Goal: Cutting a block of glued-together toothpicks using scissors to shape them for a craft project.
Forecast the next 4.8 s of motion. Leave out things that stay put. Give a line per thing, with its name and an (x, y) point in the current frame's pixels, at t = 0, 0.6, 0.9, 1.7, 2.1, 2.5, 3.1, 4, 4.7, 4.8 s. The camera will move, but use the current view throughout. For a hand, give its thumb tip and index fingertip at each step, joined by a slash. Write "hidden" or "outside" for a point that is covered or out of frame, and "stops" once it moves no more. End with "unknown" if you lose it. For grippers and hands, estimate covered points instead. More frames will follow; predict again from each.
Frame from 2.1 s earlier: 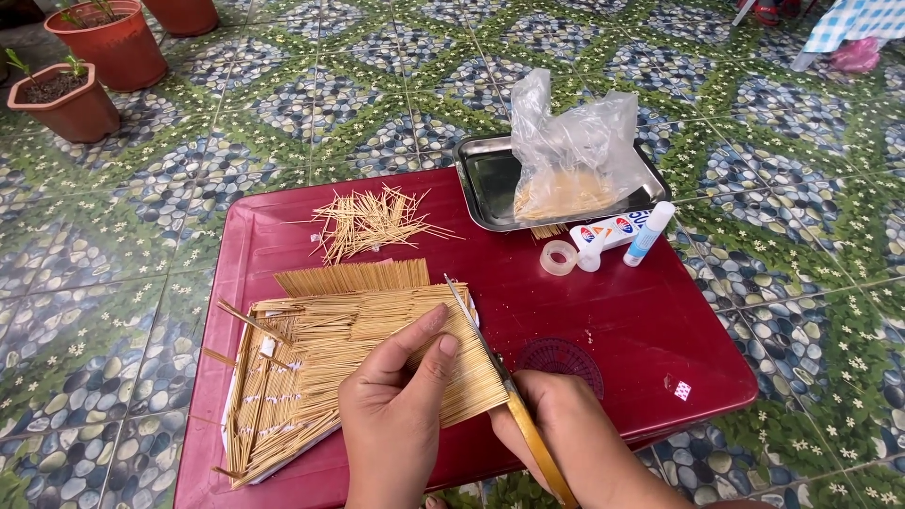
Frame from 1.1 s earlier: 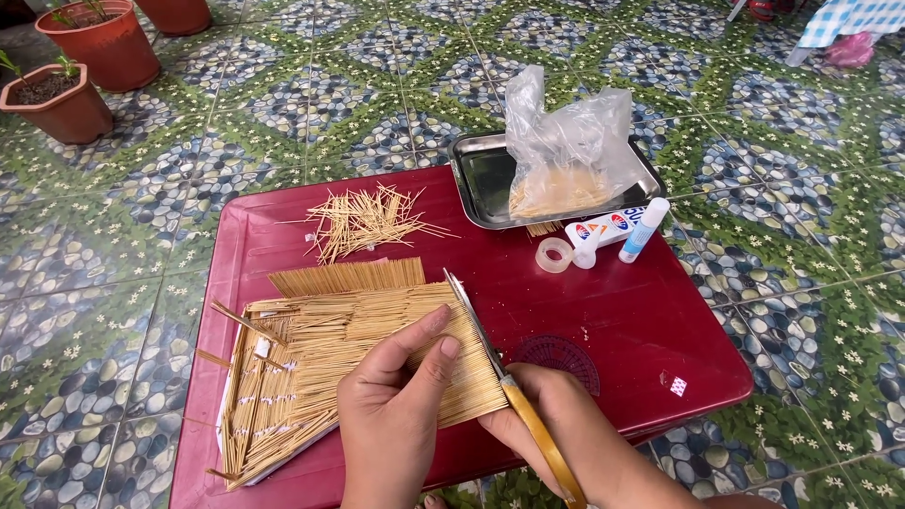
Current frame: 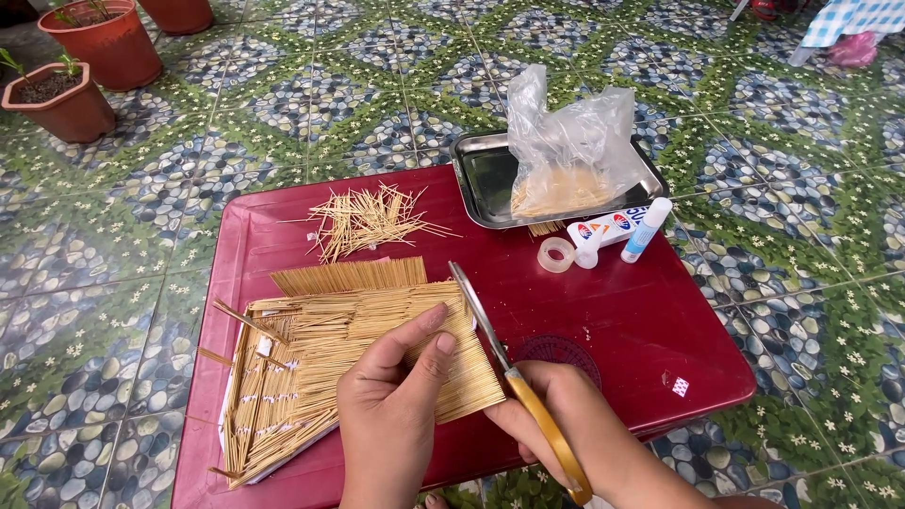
yellow-handled scissors: (512, 376) (516, 370) (531, 352) (578, 319) (565, 333) (607, 300) (571, 329) (550, 343) stops
small block of glued toothpicks: (454, 361) (442, 358) (443, 352) (503, 334) (489, 346) (487, 362) (492, 369) (465, 341) (478, 339) (479, 340)
left hand: (448, 343)/(439, 311) (449, 343)/(434, 314) (444, 340)/(412, 301) (463, 377)/(441, 285) (492, 360)/(489, 347) (492, 364)/(494, 352) (484, 359)/(487, 347) (470, 358)/(431, 287) (462, 365)/(424, 287) (465, 366)/(430, 285)
right hand: (482, 402)/(497, 418) (491, 403)/(502, 413) (501, 381)/(502, 392) (532, 350)/(550, 381) (518, 360)/(527, 393) (565, 323)/(553, 336) (532, 361)/(544, 382) (509, 367)/(525, 402) (506, 371)/(515, 399) (505, 371)/(506, 388)

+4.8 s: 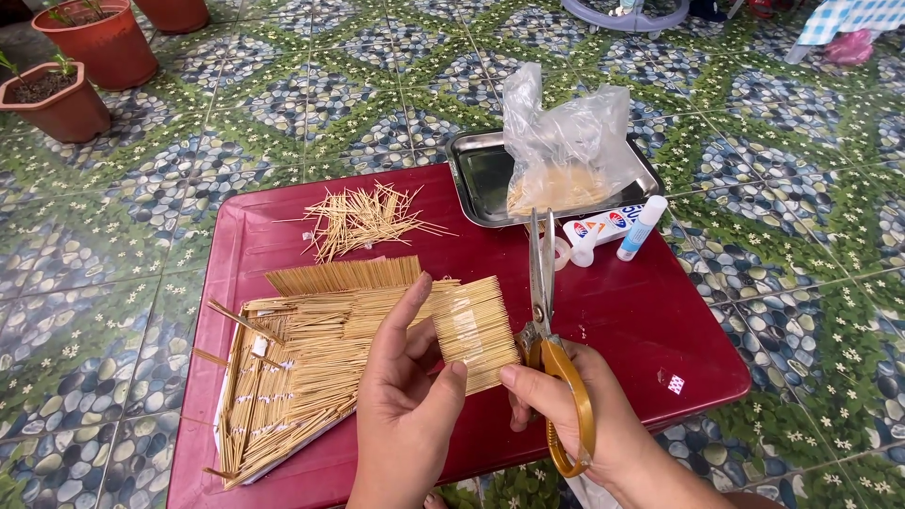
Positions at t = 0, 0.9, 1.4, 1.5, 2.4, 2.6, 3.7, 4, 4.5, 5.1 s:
yellow-handled scissors: (546, 341) (502, 380) (500, 387) (500, 388) (501, 389) stops
small block of glued toothpicks: (474, 336) (404, 316) (404, 315) (406, 315) (396, 316) stops
left hand: (460, 362)/(424, 282) (437, 340)/(390, 281) (438, 341)/(389, 280) (437, 342)/(389, 278) (433, 337)/(407, 300) (436, 340)/(405, 293) (431, 338)/(403, 296) (435, 339)/(407, 295) (429, 332)/(402, 293) (424, 333)/(399, 293)
right hand: (501, 367)/(502, 385) (472, 412)/(484, 417) (468, 424)/(480, 419) (468, 425)/(480, 420) (471, 423)/(480, 419) (469, 426)/(486, 420) (466, 433)/(484, 426) (469, 432)/(486, 425) (467, 426)/(497, 430) (480, 421)/(507, 434)

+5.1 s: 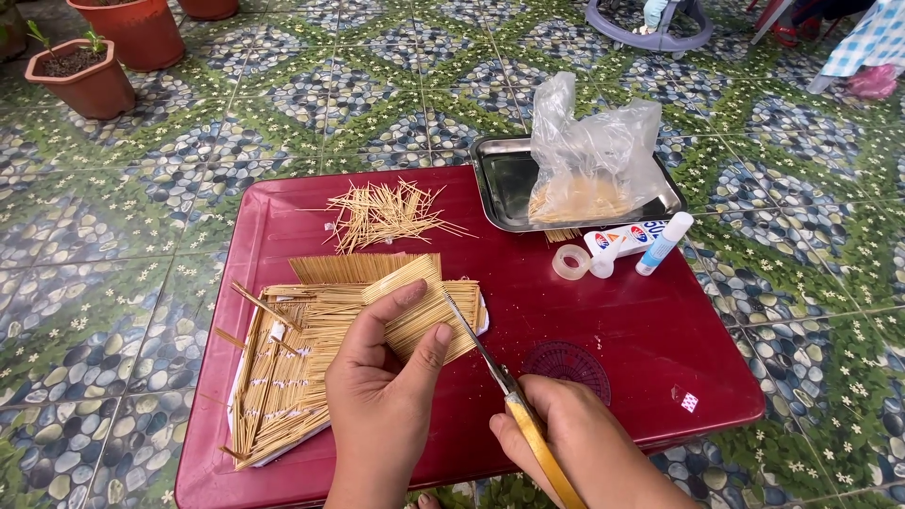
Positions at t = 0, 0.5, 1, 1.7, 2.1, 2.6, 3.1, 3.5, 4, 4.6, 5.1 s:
yellow-handled scissors: (512, 400) (509, 399) (510, 400) (508, 400) (521, 389) stops
small block of glued toothpicks: (419, 315) (413, 313) (412, 314) (414, 314) (428, 320) (456, 333) (463, 340) (464, 343) stops
left hand: (446, 331)/(422, 289) (438, 325)/(414, 286) (438, 327)/(413, 287) (437, 326)/(412, 287) (429, 324)/(426, 292) (467, 341)/(457, 306) (475, 347)/(469, 316) (472, 346)/(468, 316) stops
right hand: (491, 424)/(518, 439) (495, 418)/(525, 440) (497, 414)/(524, 441) (493, 416)/(526, 444) (489, 418)/(506, 433) (488, 412)/(501, 419) (491, 410)/(484, 404) (495, 408)/(496, 412) (495, 409)/(498, 416) (496, 413)/(494, 412) (492, 412)/(488, 407)

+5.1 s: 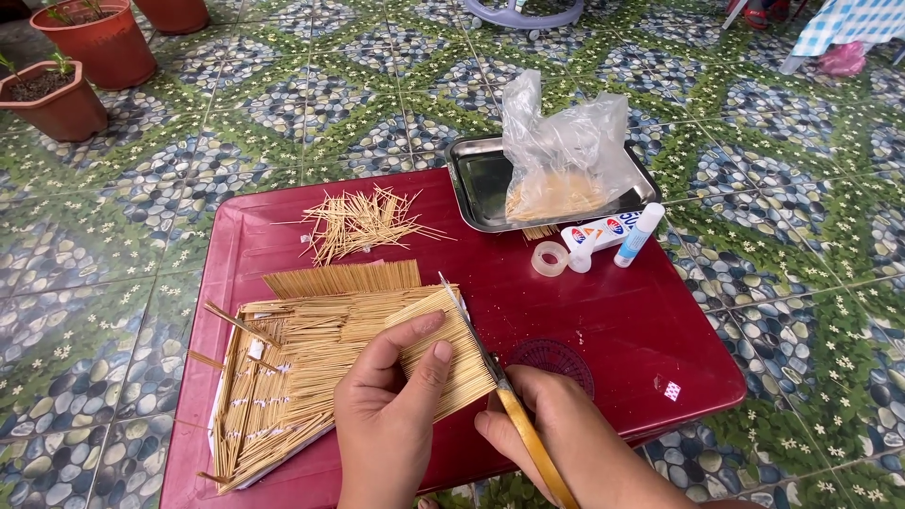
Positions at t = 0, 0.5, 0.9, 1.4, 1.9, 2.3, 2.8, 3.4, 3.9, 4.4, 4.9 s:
yellow-handled scissors: (505, 389) (505, 390) (503, 391) (502, 391) (502, 390) (502, 389) (538, 341) (545, 331) (552, 322) (522, 348) (498, 383)
small block of glued toothpicks: (441, 355) (443, 357) (441, 359) (434, 355) (434, 355) (433, 355) (429, 350) (463, 353) (474, 364) (438, 339) (411, 338)
left hand: (445, 348)/(439, 321) (444, 349)/(440, 323) (441, 348)/(437, 324) (433, 345)/(427, 319) (434, 345)/(428, 319) (433, 345)/(428, 321) (434, 348)/(429, 319) (454, 345)/(442, 326) (473, 356)/(475, 359) (422, 333)/(358, 278) (423, 337)/(405, 299)
right hand: (475, 417)/(472, 412) (472, 414)/(471, 411) (475, 410)/(479, 419) (484, 406)/(509, 433) (488, 405)/(516, 436) (488, 404)/(510, 431) (511, 364)/(529, 387) (500, 368)/(503, 366) (511, 364)/(520, 372) (494, 377)/(509, 393) (470, 415)/(485, 423)

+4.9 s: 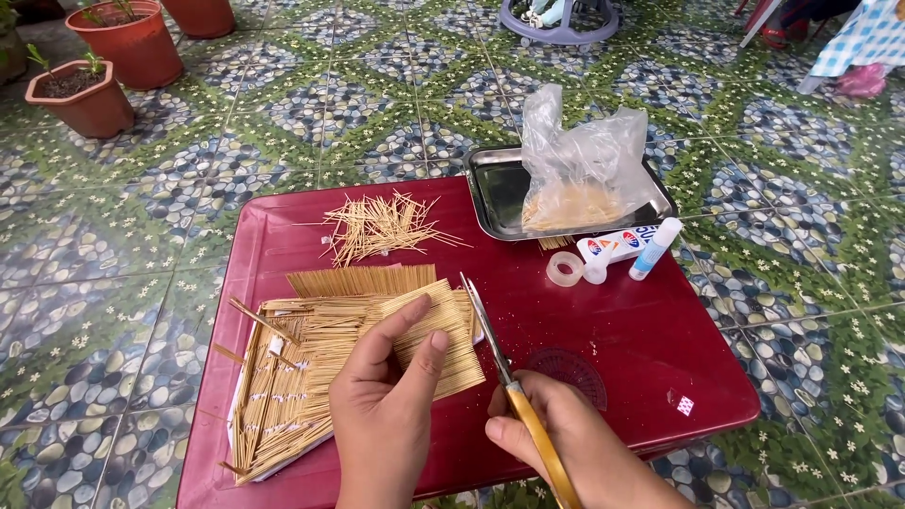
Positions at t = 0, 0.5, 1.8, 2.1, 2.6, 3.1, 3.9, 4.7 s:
small block of glued toothpicks: (431, 341) (447, 349) (450, 352) (446, 350) (444, 347) (451, 351) (448, 350) (444, 349)
left hand: (444, 340)/(426, 302) (460, 347)/(443, 311) (463, 348)/(444, 313) (460, 347)/(441, 313) (456, 347)/(438, 311) (465, 350)/(445, 313) (461, 349)/(440, 313) (457, 347)/(437, 311)
right hand: (484, 420)/(499, 428) (478, 426)/(462, 407) (493, 410)/(515, 432) (483, 416)/(511, 439) (480, 423)/(471, 417) (484, 421)/(490, 431) (487, 416)/(509, 443) (486, 408)/(509, 445)

